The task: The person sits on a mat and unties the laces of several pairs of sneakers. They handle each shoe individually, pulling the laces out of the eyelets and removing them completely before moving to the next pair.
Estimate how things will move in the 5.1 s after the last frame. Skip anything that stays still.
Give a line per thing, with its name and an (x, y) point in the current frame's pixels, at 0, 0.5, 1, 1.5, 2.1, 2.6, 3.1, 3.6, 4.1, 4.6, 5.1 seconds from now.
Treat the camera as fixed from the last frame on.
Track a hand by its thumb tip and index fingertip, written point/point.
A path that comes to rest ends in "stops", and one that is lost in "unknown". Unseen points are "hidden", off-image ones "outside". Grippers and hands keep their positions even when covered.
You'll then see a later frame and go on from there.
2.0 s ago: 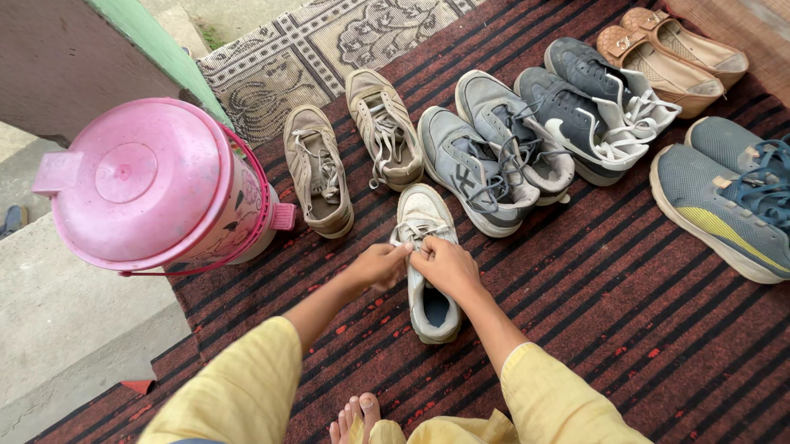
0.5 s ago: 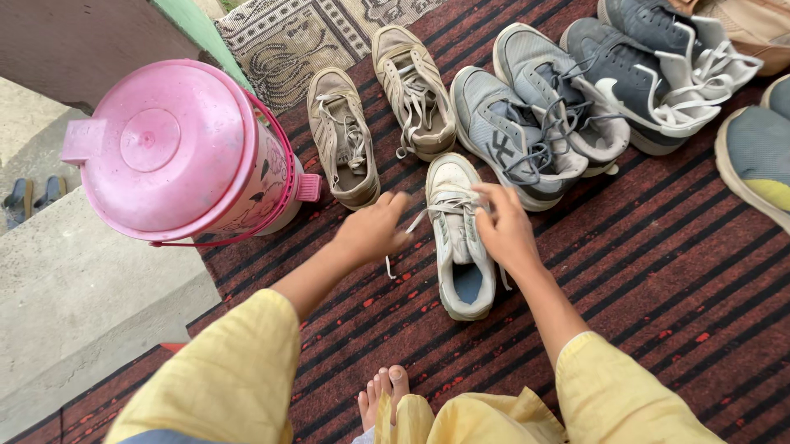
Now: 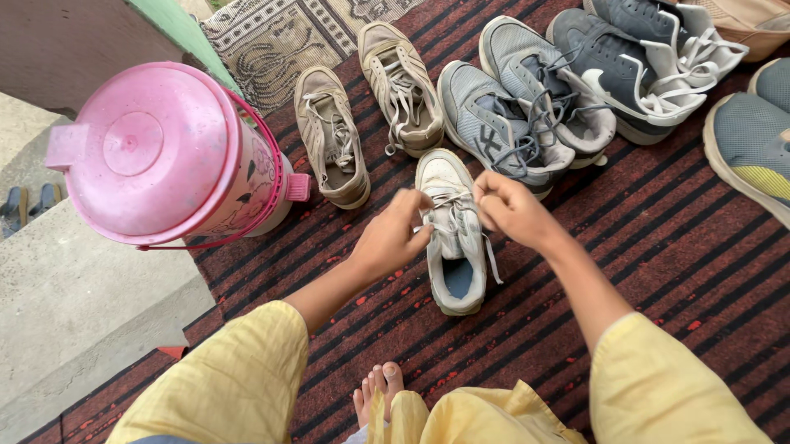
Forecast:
white sneaker with blue insole: (452, 232) (449, 229) (453, 231) (452, 228) (452, 236) (456, 236) (470, 235) stops
white shoelace: (449, 207) (445, 206) (453, 199) (453, 224) (448, 234) (444, 228) (464, 220) (462, 214) stops
left hand: (430, 230)/(428, 210) (469, 268)/(462, 240) (434, 184)/(436, 171) (437, 256)/(455, 236) (442, 224)/(421, 207) (446, 227)/(426, 212) (465, 225)/(444, 208) (461, 222)/(445, 207) (452, 218)/(444, 208) (434, 197)/(433, 197) (445, 189)/(444, 182)
right hand: (475, 199)/(473, 201) (466, 239)/(457, 232) (472, 203)/(472, 186) (468, 277)/(485, 279) (436, 213)/(435, 209) (438, 211)/(438, 204) (461, 204)/(463, 199) (461, 203)/(468, 214) (482, 184)/(477, 185) (454, 234)/(497, 188) (452, 236)/(489, 189)

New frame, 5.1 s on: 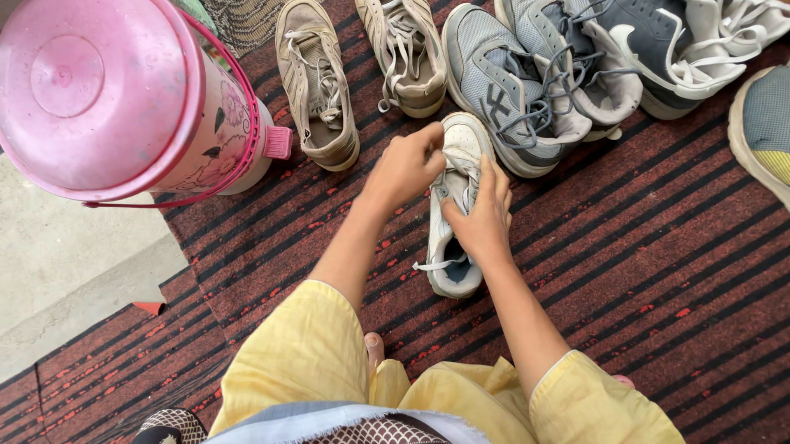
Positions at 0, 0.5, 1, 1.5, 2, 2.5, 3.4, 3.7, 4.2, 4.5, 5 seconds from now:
white shoelace: (454, 176) (439, 172) (438, 169) (435, 172) (409, 176) (460, 178) (476, 175) (483, 174) (484, 173) (481, 171) (473, 171)
left hand: (438, 152)/(437, 144) (400, 164)/(407, 192) (398, 161)/(407, 164) (389, 138)/(397, 156) (379, 154)/(361, 154) (460, 191)/(438, 166) (460, 172)/(447, 146) (473, 177)/(479, 160) (483, 167)/(482, 159) (484, 159)/(483, 153) (478, 177)/(482, 166)
right hand: (444, 204)/(488, 154) (444, 202)/(483, 154) (446, 204)/(480, 158) (448, 202)/(477, 159) (445, 208)/(473, 162) (502, 210)/(496, 195) (509, 198)/(494, 196) (502, 180)/(498, 171) (476, 196)/(489, 162) (470, 195)/(491, 163) (468, 198)/(517, 148)

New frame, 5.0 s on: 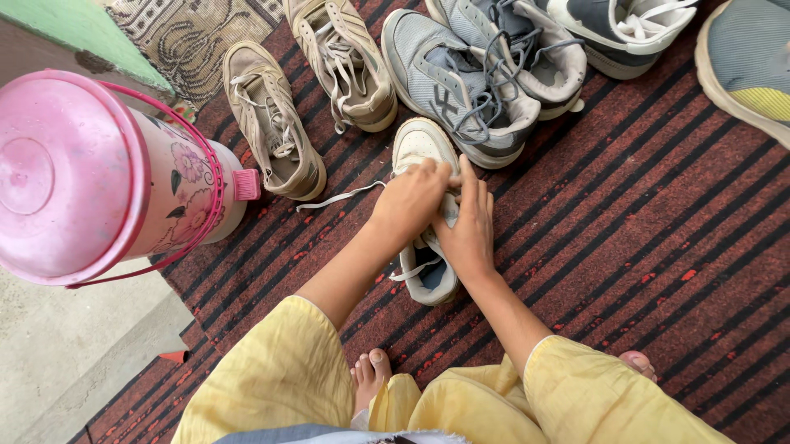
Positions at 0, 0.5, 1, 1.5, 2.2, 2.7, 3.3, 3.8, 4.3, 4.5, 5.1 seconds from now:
white shoelace: (432, 181) (432, 178) (435, 177) (422, 174) (422, 185) (422, 182) (415, 184) (416, 182) (427, 183) (420, 179) (435, 168)
left hand: (438, 187)/(439, 175) (426, 178)/(424, 184) (440, 179)/(436, 153) (435, 184)/(425, 180) (406, 178)/(400, 152) (437, 190)/(433, 186) (393, 159)/(387, 158) (431, 180)/(430, 174) (415, 170)/(417, 176) (403, 167)/(406, 173) (439, 189)/(434, 176)
right hand: (430, 210)/(465, 153) (428, 208)/(442, 168) (426, 214)/(455, 161) (428, 214)/(458, 158) (424, 214)/(455, 161) (432, 213)/(452, 162) (424, 216)/(451, 165) (434, 212)/(455, 162) (429, 211)/(457, 159) (427, 210)/(443, 169) (457, 117)/(454, 120)

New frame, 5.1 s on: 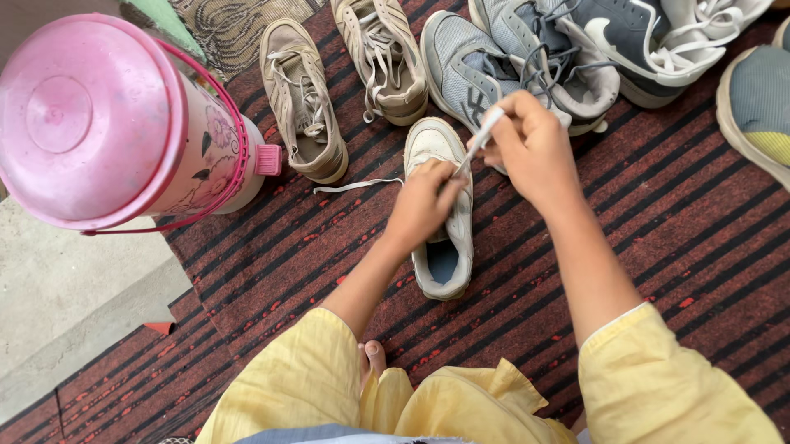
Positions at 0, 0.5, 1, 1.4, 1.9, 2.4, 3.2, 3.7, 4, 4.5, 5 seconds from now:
white shoelace: (462, 163) (408, 180) (426, 168) (407, 167) (418, 176) (432, 179) (430, 178) (429, 181) (428, 176) (431, 181) (439, 174)
left hand: (460, 185)/(456, 172) (386, 203)/(374, 173) (414, 201)/(404, 191) (417, 190)/(402, 172) (431, 224)/(429, 216) (431, 194)/(416, 172) (433, 194)/(414, 165) (429, 193)/(417, 164) (431, 197)/(421, 169) stops
right hand: (491, 115)/(486, 119) (432, 200)/(436, 178) (462, 123)/(449, 147) (447, 99)/(443, 77) (417, 183)/(413, 172) (434, 163)/(432, 159) (428, 172)/(441, 177) (429, 185)/(439, 181) (435, 181)/(458, 181) (421, 187)/(430, 177) (457, 171)/(480, 180)

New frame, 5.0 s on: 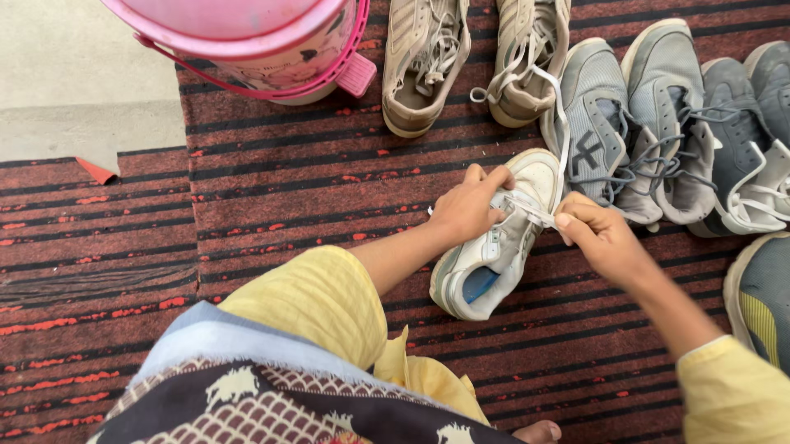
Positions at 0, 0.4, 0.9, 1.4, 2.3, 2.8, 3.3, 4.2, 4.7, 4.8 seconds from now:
white shoelace: (531, 207) (513, 208) (526, 210) (529, 220) (545, 241) (539, 225) (561, 222) (554, 238) (561, 228) (551, 225)
left hand: (502, 219)/(506, 187) (498, 224)/(506, 193) (499, 220)/(504, 191) (500, 227)/(504, 196) (495, 225)/(503, 193) (516, 217)/(516, 204) (537, 234)/(536, 226) (533, 242)/(555, 216) (503, 208)/(512, 197) (507, 215)/(512, 203)
right hand: (553, 216)/(563, 235) (505, 212)/(530, 188) (548, 222)/(565, 233) (533, 214)/(560, 203) (607, 297)/(622, 298) (550, 230)/(558, 227) (595, 236)/(595, 255) (592, 295)/(594, 303) (603, 271)/(613, 245) (554, 264)/(565, 227)

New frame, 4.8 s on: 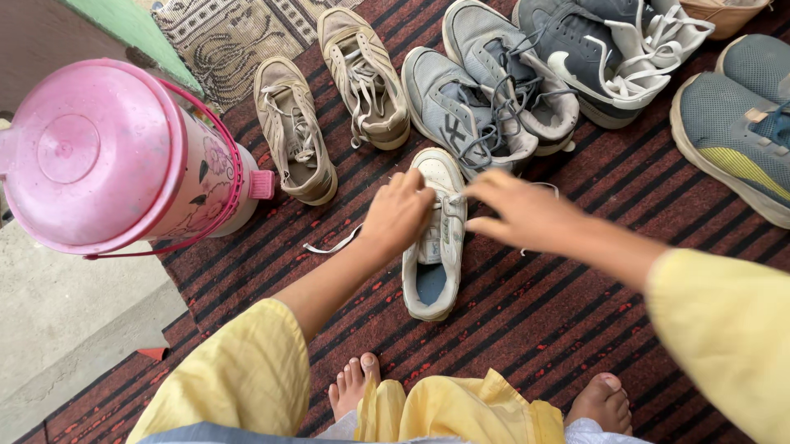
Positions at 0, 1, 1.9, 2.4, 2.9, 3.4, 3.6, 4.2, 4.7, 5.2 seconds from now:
white sneaker with blue insole: (433, 234) (431, 239) (428, 234) (426, 237) (431, 238) (426, 242) (420, 240) stops
white shoelace: (451, 200) (438, 198) (417, 205) (415, 201) (427, 200) (428, 202) (398, 210) (421, 202) (425, 200) (393, 205)
left hand: (425, 211)/(423, 200) (425, 204)/(421, 202) (388, 195)/(385, 211) (413, 214)/(411, 199) (424, 195)/(421, 189) (411, 211)/(413, 204) (367, 229)/(372, 216) (410, 211)/(414, 192) (416, 196)/(414, 185) (357, 221)/(367, 210)
right hand: (471, 228)/(467, 192) (442, 207)/(441, 170) (439, 202)/(434, 173) (426, 205)/(443, 165) (425, 202)/(445, 171) (424, 205)/(437, 171) (425, 204)/(434, 174) (414, 201)/(432, 178) (418, 205)/(429, 177) (417, 206)/(423, 178)

